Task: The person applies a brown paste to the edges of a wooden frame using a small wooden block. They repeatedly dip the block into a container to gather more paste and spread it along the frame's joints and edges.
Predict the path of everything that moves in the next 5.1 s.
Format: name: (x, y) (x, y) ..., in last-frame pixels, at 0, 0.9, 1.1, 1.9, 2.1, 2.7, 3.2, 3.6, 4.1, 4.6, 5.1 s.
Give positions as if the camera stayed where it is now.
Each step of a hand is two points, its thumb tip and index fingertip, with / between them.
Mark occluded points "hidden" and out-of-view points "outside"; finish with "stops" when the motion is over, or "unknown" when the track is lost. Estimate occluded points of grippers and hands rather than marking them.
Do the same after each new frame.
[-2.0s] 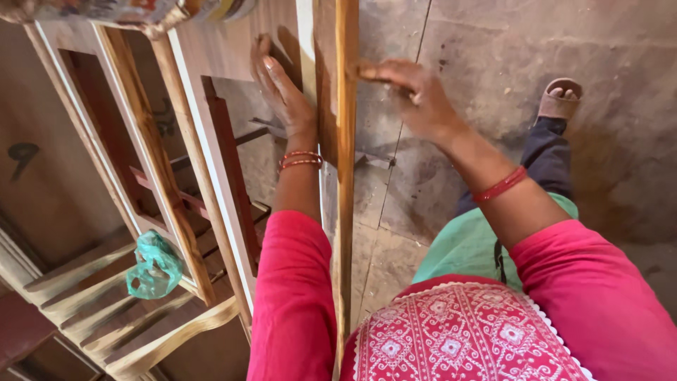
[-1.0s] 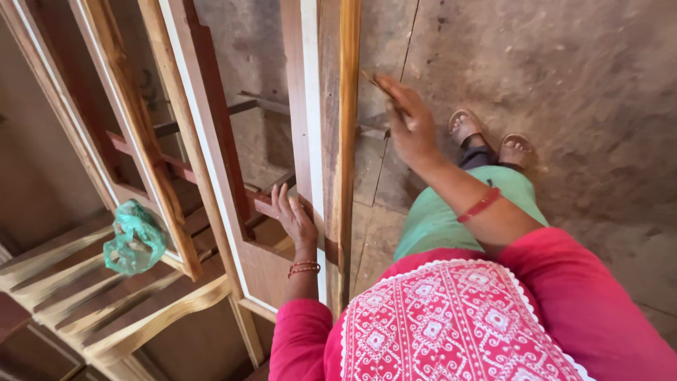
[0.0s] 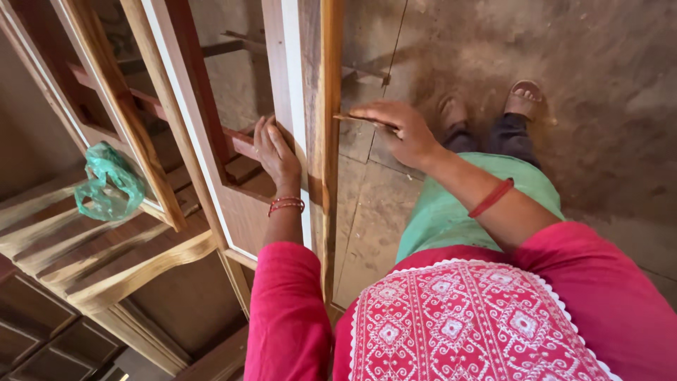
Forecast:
small flat paste-covered scraper block: (365, 121) (363, 141) (354, 147) (378, 213) (362, 237) (345, 247) (346, 253) (360, 262) (357, 249) (351, 266) (342, 257)
left hand: (272, 128)/(274, 117) (262, 135)/(264, 119) (263, 195)/(256, 179) (296, 227)/(284, 212) (296, 227)/(283, 212) (294, 226)/(282, 211) (293, 219)/(281, 205) (292, 218)/(281, 203) (291, 218)/(280, 203) (290, 217)/(280, 202) (288, 216)/(276, 199)
right hand: (375, 123)/(358, 107) (375, 157)/(365, 141) (356, 158)/(343, 147) (380, 222)/(377, 211) (364, 244)/(363, 229) (350, 251)/(344, 237) (349, 258)/(340, 251) (359, 267)/(355, 259) (360, 253)/(351, 248) (356, 265)/(344, 262) (350, 260)/(339, 257)

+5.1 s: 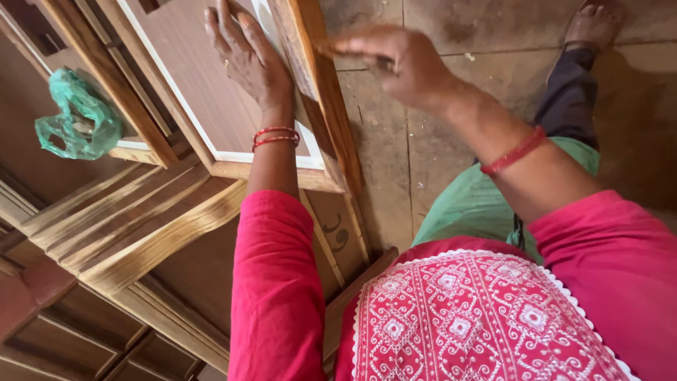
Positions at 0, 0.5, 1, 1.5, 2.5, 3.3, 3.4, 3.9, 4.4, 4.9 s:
small flat paste-covered scraper block: (347, 53) (389, 173) (391, 166) (391, 207) (370, 25) (414, 113) (428, 57) outside hidden outside
left hand: (244, 22)/(220, 0) (240, 22)/(213, 3) (243, 20)/(214, 9) (241, 19)/(210, 6) (244, 24)/(224, 5) (254, 31)/(231, 7) (255, 32)/(232, 9) (256, 31)/(224, 9) outside outside
right hand: (365, 61)/(339, 49) (388, 181)/(379, 158) (401, 184)/(382, 158) (402, 209)/(380, 193) (380, 47)/(367, 22) (429, 125)/(399, 113) (438, 75)/(424, 60) outside unknown

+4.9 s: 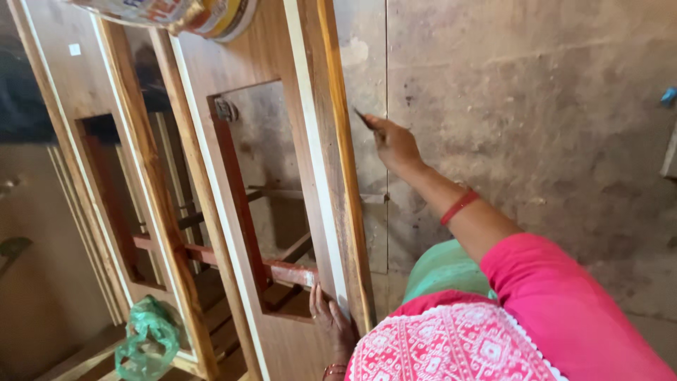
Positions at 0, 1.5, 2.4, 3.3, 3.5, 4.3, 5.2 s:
small flat paste-covered scraper block: (366, 122) outside outside outside outside outside outside
left hand: (333, 298)/(319, 282) (302, 167)/(302, 166) (317, 162)/(319, 161) (309, 158)/(310, 158) stops
right hand: (375, 126)/(365, 108) outside outside outside outside outside outside

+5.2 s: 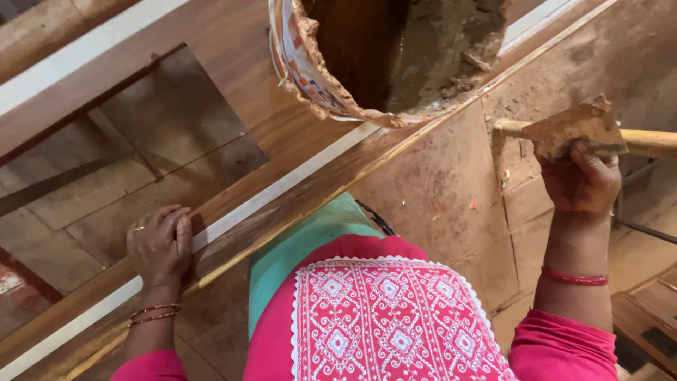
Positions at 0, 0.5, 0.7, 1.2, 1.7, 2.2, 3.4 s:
small flat paste-covered scraper block: (574, 131) (466, 143) (425, 160) (303, 226) (251, 257) (255, 244) (218, 280)
left hand: (187, 215)/(187, 210) (187, 216)/(187, 209) (189, 216)/(188, 211) (193, 212)/(189, 209) outside outside outside
right hand: (574, 149)/(582, 127) (473, 153)/(464, 141) (439, 170)/(428, 157) (320, 231)/(299, 224) (279, 266)/(241, 255) (262, 238)/(246, 234) (241, 284)/(213, 280)

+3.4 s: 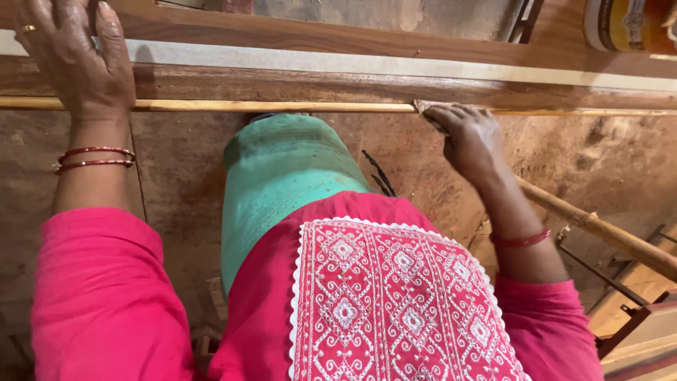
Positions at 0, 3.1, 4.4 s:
small flat paste-covered scraper block: (429, 113) (396, 104) (364, 109)
left hand: (102, 26)/(92, 4) (108, 20)/(97, 2) (112, 15)/outside
right hand: (452, 129)/(428, 110) (409, 108)/(389, 91) (366, 149)/(353, 109)

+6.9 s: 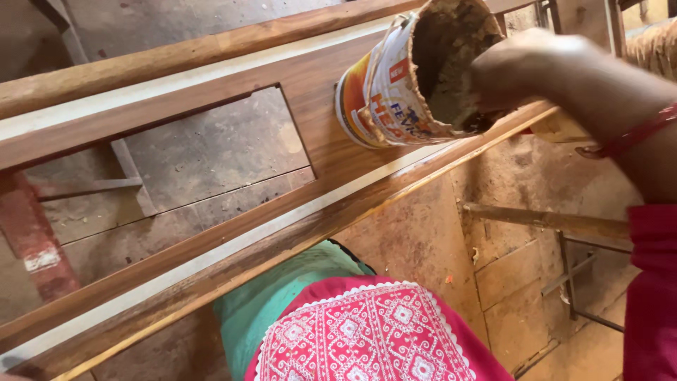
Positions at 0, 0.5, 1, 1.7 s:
small flat paste-covered scraper block: (484, 114) (348, 230) (174, 318) (187, 302)
right hand: (486, 104)/(500, 103) (355, 212)/(341, 202) (193, 320)/(161, 311) (201, 300)/(182, 299)

